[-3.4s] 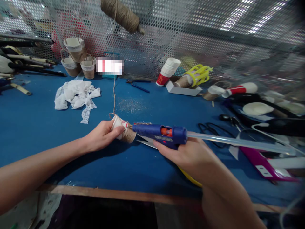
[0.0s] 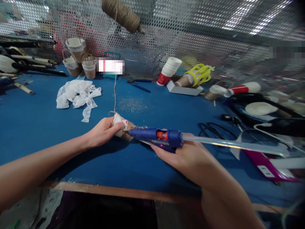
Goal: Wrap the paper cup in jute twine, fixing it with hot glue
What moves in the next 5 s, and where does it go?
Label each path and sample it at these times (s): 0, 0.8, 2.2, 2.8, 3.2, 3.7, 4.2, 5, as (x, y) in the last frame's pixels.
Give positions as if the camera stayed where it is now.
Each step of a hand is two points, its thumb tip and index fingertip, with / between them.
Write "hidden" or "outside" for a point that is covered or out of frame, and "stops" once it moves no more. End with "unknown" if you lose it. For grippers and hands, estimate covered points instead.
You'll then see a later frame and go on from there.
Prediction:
paper cup partly wrapped in twine: (123, 128) (123, 127) (123, 126) (123, 122) (124, 123) (125, 129) (127, 133) (129, 135)
blue hot glue gun: (159, 137) (157, 136) (163, 129) (159, 106) (156, 109) (154, 111) stops
left hand: (125, 122)/(128, 128) (125, 122)/(129, 126) (124, 121)/(126, 126) (122, 120)/(124, 124) (123, 123)/(124, 123) (126, 129)/(122, 135) (127, 124)/(127, 129) (128, 130)/(129, 133)
right hand: (160, 144)/(153, 151) (153, 141)/(149, 144) (154, 140)/(163, 149) (151, 109)/(153, 111) (151, 110)/(157, 116) (125, 123)/(126, 124) (132, 119)/(133, 115) (133, 121)/(133, 120)

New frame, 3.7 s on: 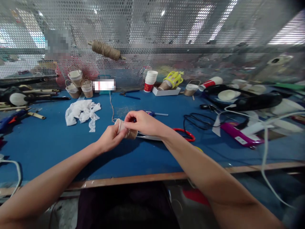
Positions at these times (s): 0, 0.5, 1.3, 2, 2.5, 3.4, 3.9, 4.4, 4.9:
paper cup partly wrapped in twine: (126, 129) (128, 131) (130, 133) (130, 134) (127, 130) (126, 128) (126, 128) (123, 131) (120, 130)
left hand: (127, 129)/(124, 136) (126, 125)/(127, 130) (128, 128)/(129, 132) (128, 131)/(129, 137) (124, 126)/(126, 130) (128, 135)/(129, 127) (128, 135)/(130, 133) (119, 116)/(123, 128) (122, 121)/(122, 128)
right hand: (125, 124)/(125, 125) (129, 119)/(129, 117) (130, 121)/(130, 121) (131, 123)/(130, 123) (138, 122)/(127, 122) (135, 123)/(124, 121) (135, 123)/(124, 122) (133, 127)/(122, 124) (131, 126)/(120, 122)

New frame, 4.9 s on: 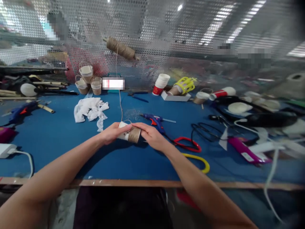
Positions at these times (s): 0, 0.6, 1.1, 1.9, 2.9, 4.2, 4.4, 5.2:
paper cup partly wrapped in twine: (130, 133) (132, 129) (133, 134) (131, 133) (121, 138) (120, 133) stops
blue hot glue gun: (154, 120) (154, 120) (154, 120) (153, 119) (151, 145) (144, 147) stops
left hand: (134, 125)/(131, 131) (137, 133)/(135, 133) (137, 128)/(133, 132) (133, 131)/(129, 135) (121, 135)/(119, 135) (121, 134)/(121, 131) stops
right hand: (140, 130)/(129, 125) (140, 124)/(129, 121) (138, 126)/(128, 124) (152, 117)/(152, 114) (143, 145)/(144, 149) (139, 148)/(142, 154) stops

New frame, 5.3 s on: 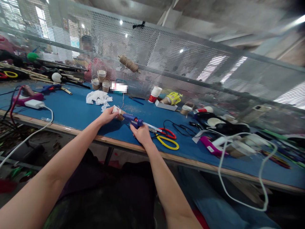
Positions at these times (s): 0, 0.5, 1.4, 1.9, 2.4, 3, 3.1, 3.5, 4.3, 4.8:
blue hot glue gun: (133, 120) (134, 119) (133, 120) (135, 120) (136, 119) (136, 119) (136, 119) (136, 120) (134, 120) (144, 109)
right hand: (131, 125)/(132, 130) (131, 124)/(131, 129) (130, 125)/(129, 129) (131, 124)/(132, 129) (132, 122)/(133, 128) (132, 122)/(133, 128) (132, 123)/(133, 129) (132, 123)/(133, 128) (130, 125)/(132, 130) (138, 112)/(138, 111)

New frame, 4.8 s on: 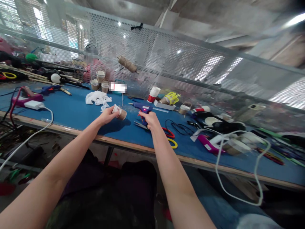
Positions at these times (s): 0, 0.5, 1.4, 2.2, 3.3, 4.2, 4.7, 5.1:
blue hot glue gun: (143, 109) (143, 112) (144, 118) (144, 118) (144, 118) (144, 118) (139, 116) (141, 113)
left hand: (119, 113)/(120, 113) (122, 115)/(123, 115) (122, 115)/(123, 115) (123, 117)/(124, 116) (122, 113)/(120, 117) (122, 116)/(121, 117) stops

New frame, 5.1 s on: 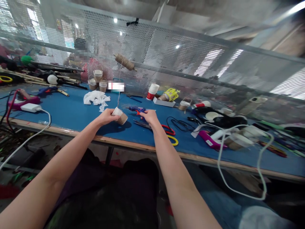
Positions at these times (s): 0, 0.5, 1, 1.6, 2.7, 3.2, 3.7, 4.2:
right hand: (140, 112)/(141, 111) (135, 114)/(135, 117) (133, 117)/(135, 123) (133, 118)/(133, 122) (133, 118)/(133, 121) (132, 116)/(133, 120) (132, 116)/(135, 122) (133, 117)/(134, 122)

